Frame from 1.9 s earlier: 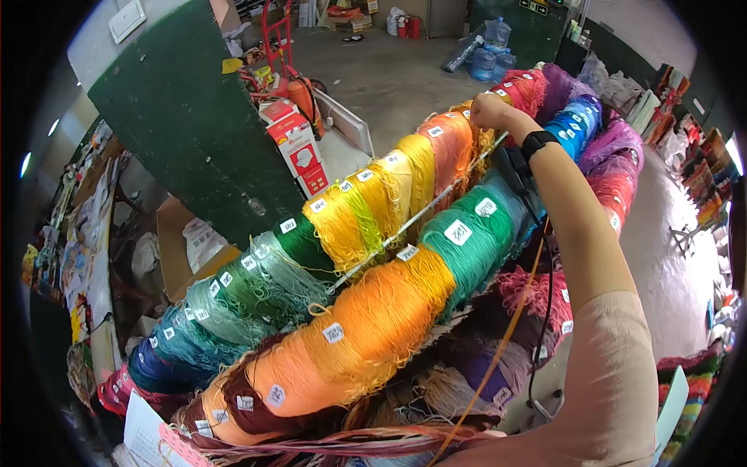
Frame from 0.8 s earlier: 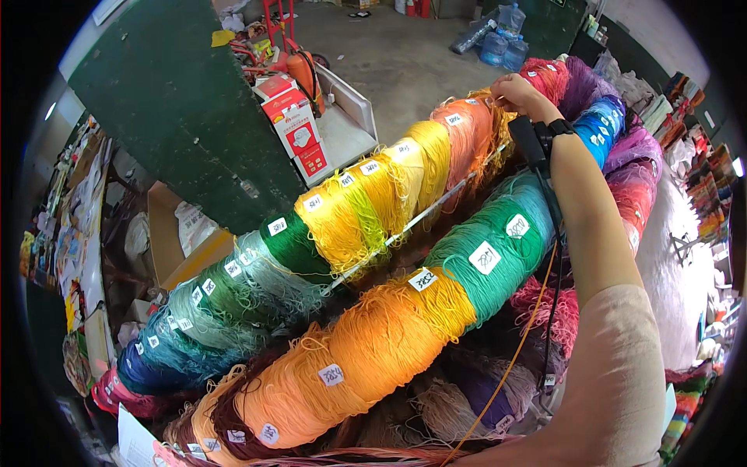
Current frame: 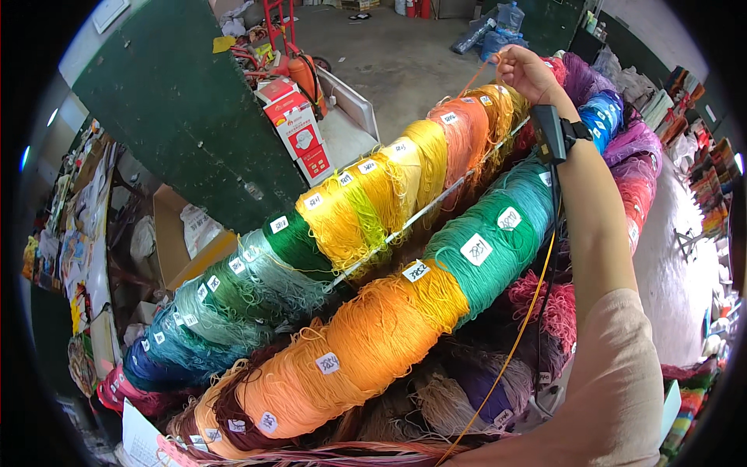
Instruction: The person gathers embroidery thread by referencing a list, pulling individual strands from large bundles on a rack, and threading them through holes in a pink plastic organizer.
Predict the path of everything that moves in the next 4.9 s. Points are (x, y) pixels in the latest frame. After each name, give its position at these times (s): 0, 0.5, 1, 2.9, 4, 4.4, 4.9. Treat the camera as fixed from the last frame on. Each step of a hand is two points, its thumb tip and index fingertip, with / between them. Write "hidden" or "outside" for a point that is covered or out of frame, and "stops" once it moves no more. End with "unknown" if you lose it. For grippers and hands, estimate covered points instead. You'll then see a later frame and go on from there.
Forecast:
pink plastic thread organizer: (175, 453) (175, 453) (175, 453) (175, 453) outside stops
orange thread strands: (475, 76) hidden hidden (322, 439) (247, 421) (251, 425) (188, 424)
left hand: outside outside outside outside (188, 455)/(191, 448) (184, 452)/(192, 457) outside/(165, 461)
right hand: (502, 55)/(497, 58) (485, 107)/(487, 110) (483, 92)/(482, 95) unknown

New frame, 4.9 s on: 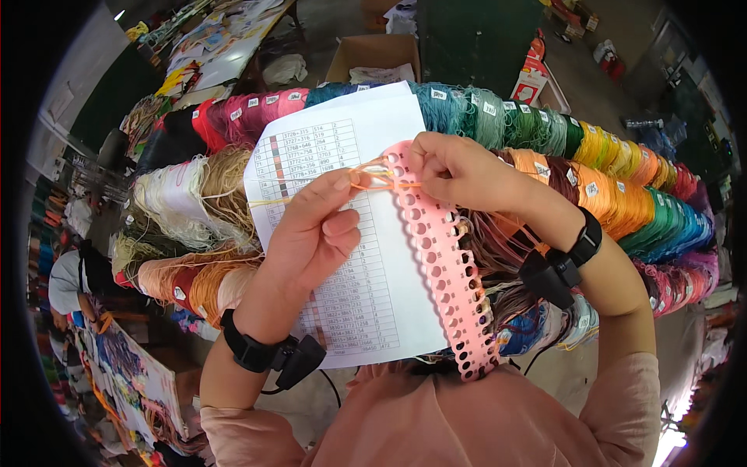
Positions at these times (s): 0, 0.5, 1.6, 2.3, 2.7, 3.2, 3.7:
orange thread strands: (379, 179) (281, 201) (274, 213) stops
left hand: (348, 178)/(366, 170) (160, 209)/(169, 213) (322, 349)/(319, 336) (335, 363)/(330, 349) (342, 368)/(337, 352) (347, 362)/(344, 344) (350, 363)/(344, 344)
right hand: (430, 184)/(422, 173) (412, 216)/(409, 185) (445, 244)/(424, 209) stops

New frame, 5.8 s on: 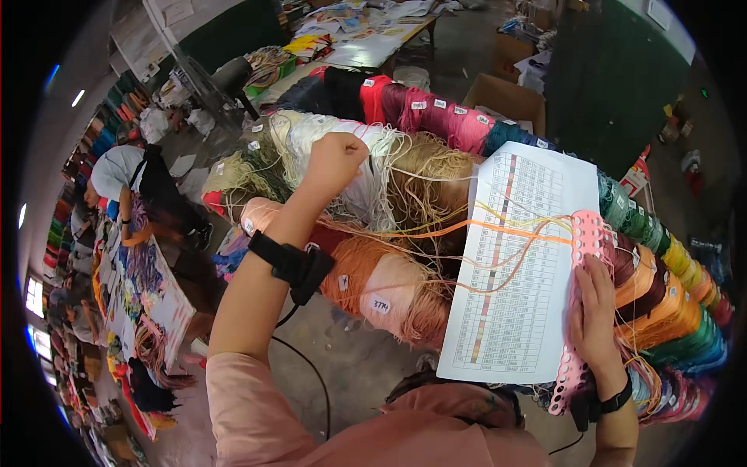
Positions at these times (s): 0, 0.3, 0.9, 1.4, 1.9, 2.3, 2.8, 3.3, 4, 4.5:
white thread strands: hidden hidden hidden hidden (365, 165) (369, 141) (676, 102) (654, 221) (639, 255) (630, 240)
left hand: (366, 152)/(361, 153) (361, 140)/(357, 148) (344, 146)/(343, 152) (367, 159)/(360, 159) (361, 154)/(357, 161) (352, 123)/(357, 133) (592, 109)/(571, 137) (516, 274)/(521, 276) (563, 237)/(564, 241) (555, 230)/(557, 231)
right hand: (582, 304)/(583, 270) (570, 296)/(575, 263) (585, 300)/(586, 268) (584, 299)/(584, 267) (585, 300)/(586, 266) (582, 236)/(571, 199) unknown

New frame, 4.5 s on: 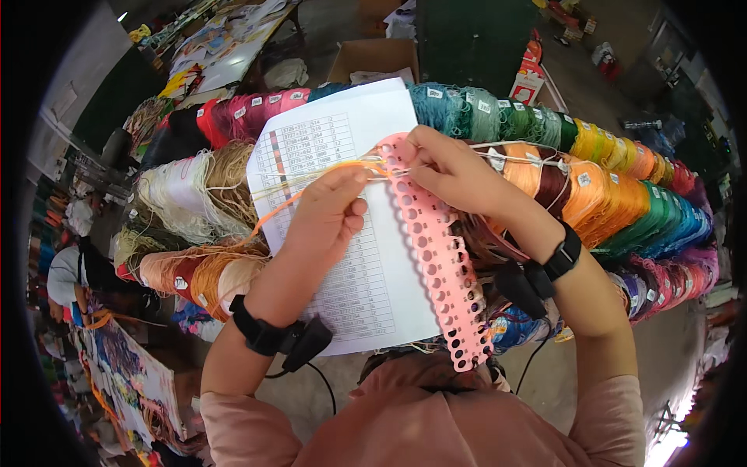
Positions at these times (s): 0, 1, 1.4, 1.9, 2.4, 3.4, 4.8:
pink plastic thread organizer: (437, 251) (450, 244) (453, 243) (455, 242) (456, 241) (455, 243) (467, 234)
white thread strands: (484, 147) (247, 221) stops
left hand: (366, 177)/(375, 176) (201, 302)/(202, 290) (309, 334)/(310, 319) (332, 350)/(334, 337) (338, 346)/(341, 333) (338, 346)/(340, 334) (301, 320)/(295, 314)
right hand: (417, 174)/(413, 163) (422, 210)/(415, 185) (432, 194)/(416, 185) (441, 190)/(418, 186) (442, 186)/(421, 186) (439, 188)/(420, 185) (447, 171)/(435, 173)

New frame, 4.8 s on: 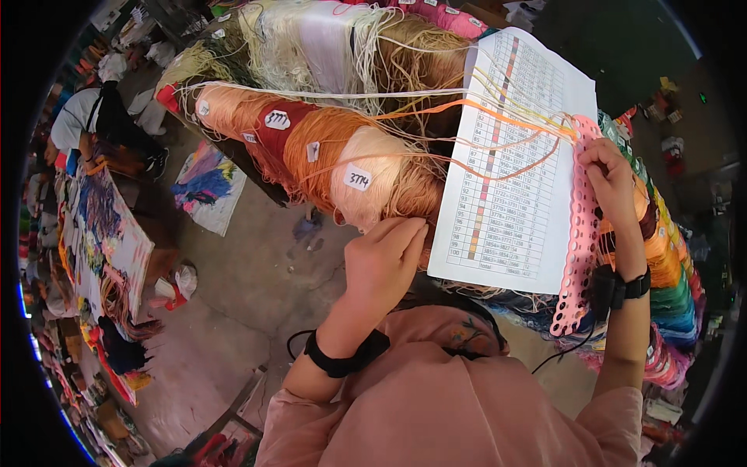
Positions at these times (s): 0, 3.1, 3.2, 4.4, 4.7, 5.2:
brown thread strands: hidden (614, 183) (615, 182) (549, 178) stops
left hand: (421, 232)/(418, 222) (560, 163)/(559, 169) (561, 162)/(559, 168) (580, 191)/(576, 163) (583, 189)/(579, 163) (570, 166)/(572, 175)
right hand: (595, 168)/(588, 164) (585, 165)/(586, 152) (584, 164)/(586, 150) (581, 180)/(579, 187) (580, 181)/(579, 187) (581, 187)/(579, 188)

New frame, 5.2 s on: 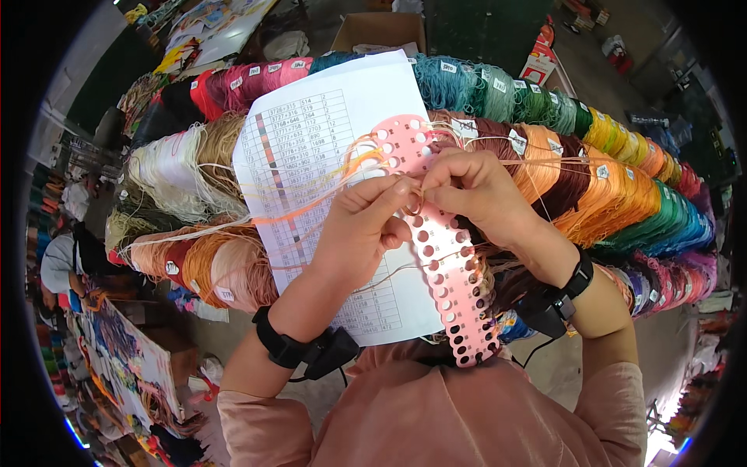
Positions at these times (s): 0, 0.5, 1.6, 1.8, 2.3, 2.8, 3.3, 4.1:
pink plastic thread organizer: (441, 242) (439, 243) (449, 244) (460, 239) (452, 240) stops
brown thread strands: (420, 193) (414, 187) (292, 216) stops
thin brownish loose thread: (379, 281) (379, 281) (409, 265) (329, 296) (339, 312) (346, 322) hidden hidden
left hand: (399, 186)/(417, 187) (410, 198)/(418, 193) (373, 290)/(363, 288) (277, 321)/(280, 320) (221, 337)/(217, 331) (320, 336)/(315, 330) (261, 347)/(260, 332) (346, 350)/(345, 327)
right hand: (429, 197)/(428, 200) (424, 197)/(418, 186) (414, 201)/(401, 154) (426, 196)/(415, 152) (418, 198)/(406, 151) (417, 209)/(407, 160) (452, 187)/(428, 172) (421, 217)/(419, 173)

